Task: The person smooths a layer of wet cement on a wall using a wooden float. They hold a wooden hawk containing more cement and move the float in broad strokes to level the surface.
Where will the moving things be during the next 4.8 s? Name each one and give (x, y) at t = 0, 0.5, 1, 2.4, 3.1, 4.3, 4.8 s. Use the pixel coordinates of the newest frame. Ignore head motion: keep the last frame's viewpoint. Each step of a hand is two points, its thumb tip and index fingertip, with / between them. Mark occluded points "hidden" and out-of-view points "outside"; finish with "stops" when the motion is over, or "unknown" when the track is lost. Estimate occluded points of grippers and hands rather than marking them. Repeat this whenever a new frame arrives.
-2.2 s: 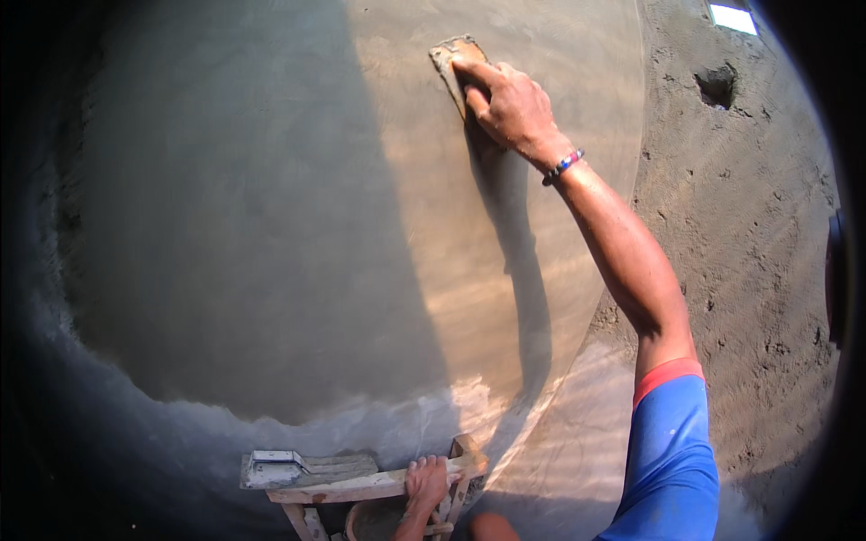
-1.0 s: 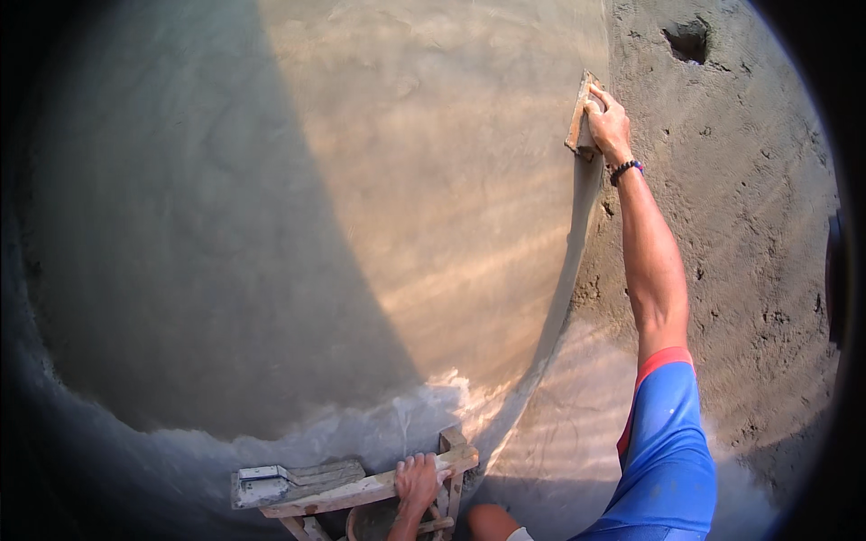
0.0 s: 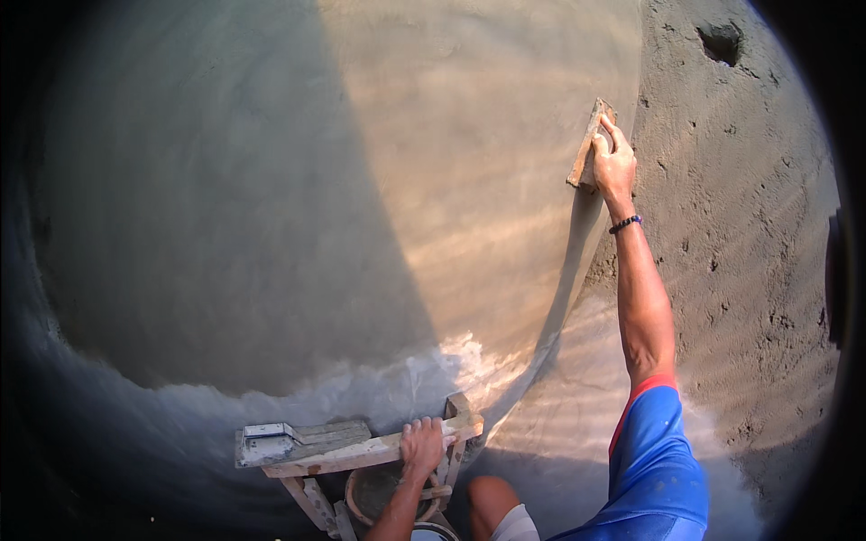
wooden plastering float: (593, 146) (578, 125) (521, 193) (556, 261) (457, 319) (456, 297) (359, 323)
right hand: (593, 134)/(596, 114) (583, 111)/(588, 93) (522, 188)/(523, 161) (558, 257)/(570, 238) (443, 329)/(448, 298) (453, 305)/(448, 278) (377, 330)/(338, 321)

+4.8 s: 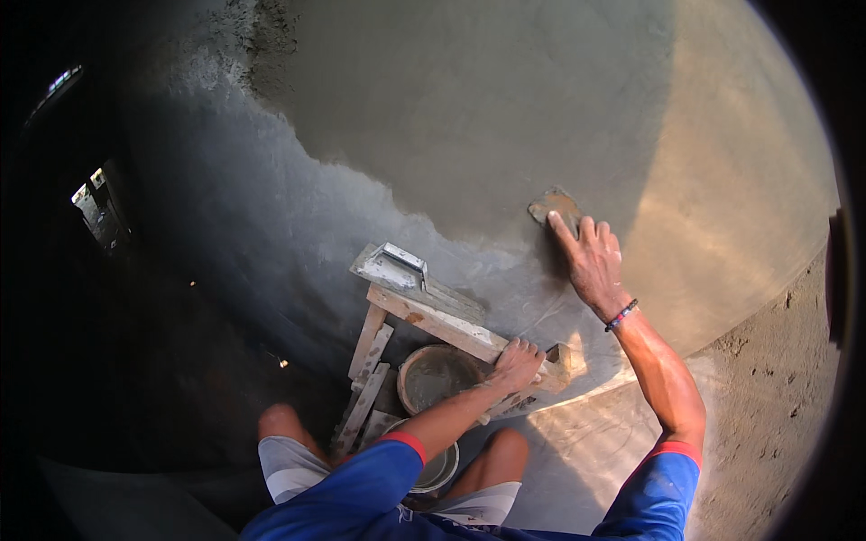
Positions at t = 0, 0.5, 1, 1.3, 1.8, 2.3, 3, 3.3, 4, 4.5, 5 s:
wooden plastering float: (568, 227) (466, 235) (494, 199) (533, 145) (495, 163) (449, 138) (439, 210) (391, 77) (360, 94) (420, 113) (412, 175)
left hand: (538, 379)/(534, 357) (541, 375)/(541, 358) (546, 373)/(545, 360) (550, 367)/(550, 363) (552, 374)/(548, 361) (553, 372)/(552, 365) (549, 366)/(549, 357) (556, 367)/(556, 360) (562, 365)/(560, 361) (548, 369)/(546, 360) (551, 375)/(549, 359)
right hand: (576, 244)/(555, 213) (461, 249)/(443, 227) (502, 217)/(472, 186) (531, 169)/(514, 120) (490, 183)/(482, 137) (446, 152)/(431, 115) (440, 218)/(414, 202) (381, 82)/(370, 51) (348, 96)/(341, 72) (418, 114)/(395, 92) (407, 186)/(391, 170)

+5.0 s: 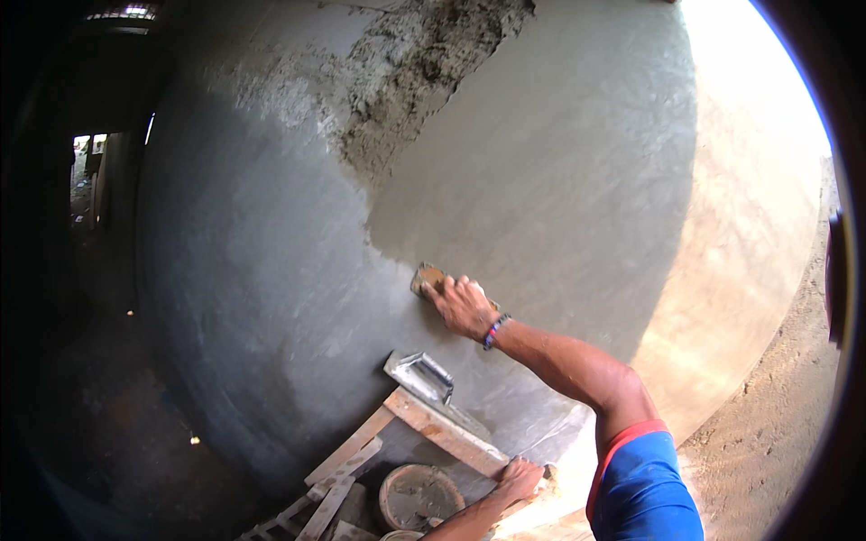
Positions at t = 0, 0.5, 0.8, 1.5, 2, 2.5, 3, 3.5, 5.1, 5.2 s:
wooden plastering float: (451, 293) (566, 186) (550, 320) (612, 243) (611, 250) (606, 244) (582, 214) (542, 219) (500, 281) (494, 300)
right hand: (444, 303)/(431, 284) (561, 186)/(563, 154) (553, 329)/(531, 305) (605, 245)/(604, 208) (608, 252)/(607, 215) (586, 247)/(588, 209) (573, 211)/(577, 176) (530, 228)/(528, 188) (499, 298)/(484, 263) (494, 314)/(478, 282)

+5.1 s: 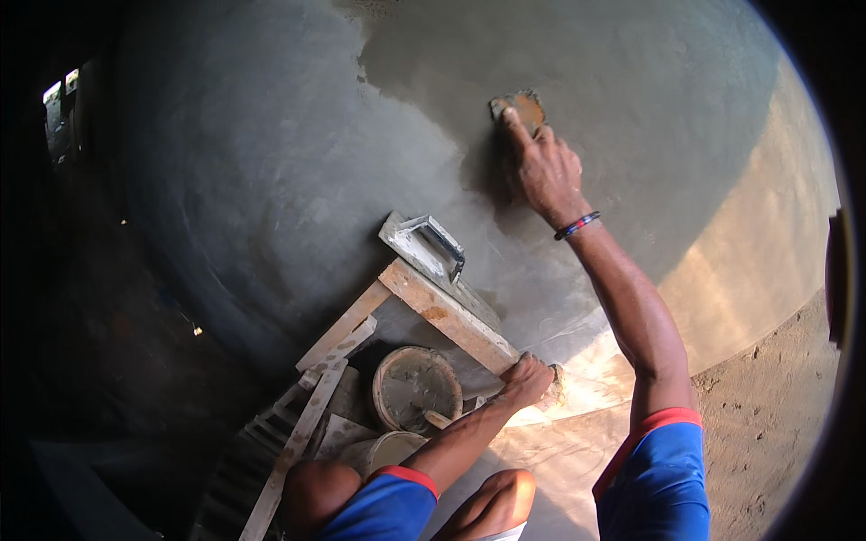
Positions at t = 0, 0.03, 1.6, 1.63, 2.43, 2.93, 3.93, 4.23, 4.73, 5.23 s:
wooden plastering float: (529, 141) (519, 162) (589, 241) (601, 228) (539, 266) (540, 269) (606, 238) (590, 252) (581, 266) (605, 253)
right hand: (525, 160)/(512, 116) (518, 179)/(501, 138) (585, 245)/(577, 205) (597, 234)/(595, 192) (543, 267)/(525, 233) (543, 272)/(523, 235) (599, 245)/(596, 203) (584, 266)/(590, 221) (577, 275)/(579, 230) (595, 260)/(604, 217)

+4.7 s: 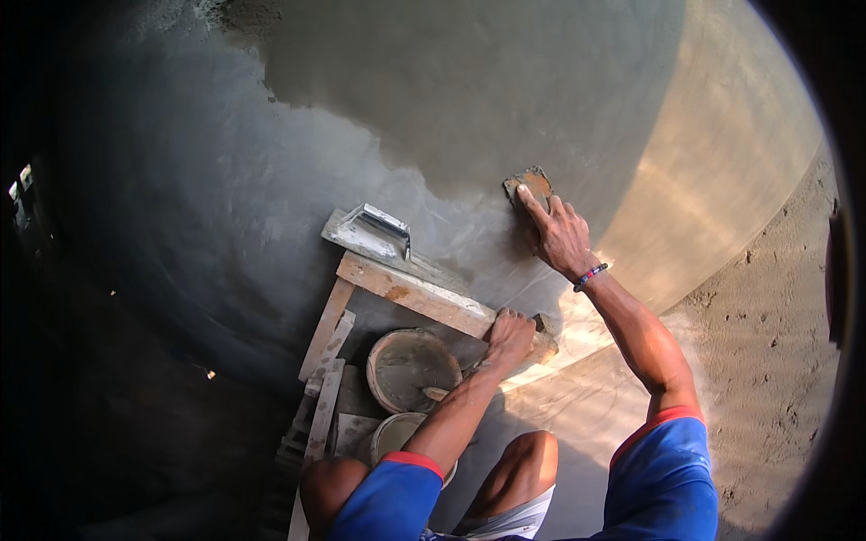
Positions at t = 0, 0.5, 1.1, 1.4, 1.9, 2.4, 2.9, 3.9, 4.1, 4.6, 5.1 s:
wooden plastering float: (540, 211) (561, 192) (542, 131) (557, 159) (573, 144) (560, 171) (577, 196) (619, 211) (558, 219) (552, 208) (540, 236)
left hand: (529, 345)/(526, 331) (527, 346)/(524, 334) (529, 344)/(528, 334) (529, 347)/(526, 334) (527, 342)/(525, 336) (529, 345)/(525, 333) (528, 350)/(524, 332) (519, 348)/(517, 330) (515, 339)/(518, 326) (514, 275)/(512, 243) (541, 264)/(535, 224)
right hand: (540, 221)/(528, 176) (554, 202)/(549, 156) (532, 156)/(534, 107) (552, 172)/(547, 125) (553, 162)/(551, 113) (551, 190)/(540, 146) (560, 212)/(557, 168) (594, 222)/(609, 186) (550, 232)/(562, 192) (541, 222)/(555, 180) (556, 247)/(560, 212)

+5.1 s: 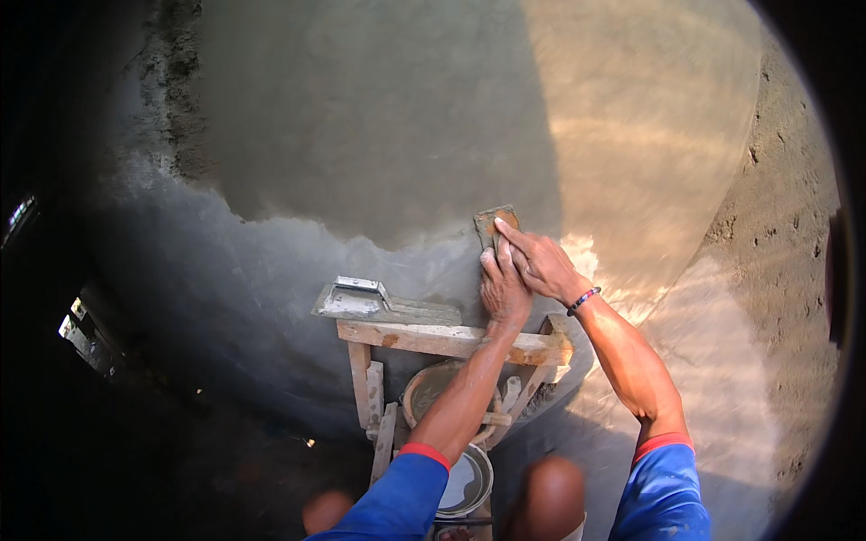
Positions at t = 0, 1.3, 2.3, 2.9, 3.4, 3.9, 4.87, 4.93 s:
wooden plastering float: (503, 246) (446, 197) (443, 269) (403, 205) (421, 238) (425, 236) (325, 220) (323, 221)
left hand: (524, 269)/(496, 235) (466, 227)/(452, 185) (454, 270)/(447, 239) (417, 222)/(398, 188) (430, 249)/(417, 218) (428, 238)/(420, 207) (345, 224)/(320, 215) (324, 214)/(300, 206)
right hand: (517, 252)/(509, 216) (533, 334)/(532, 316) stops

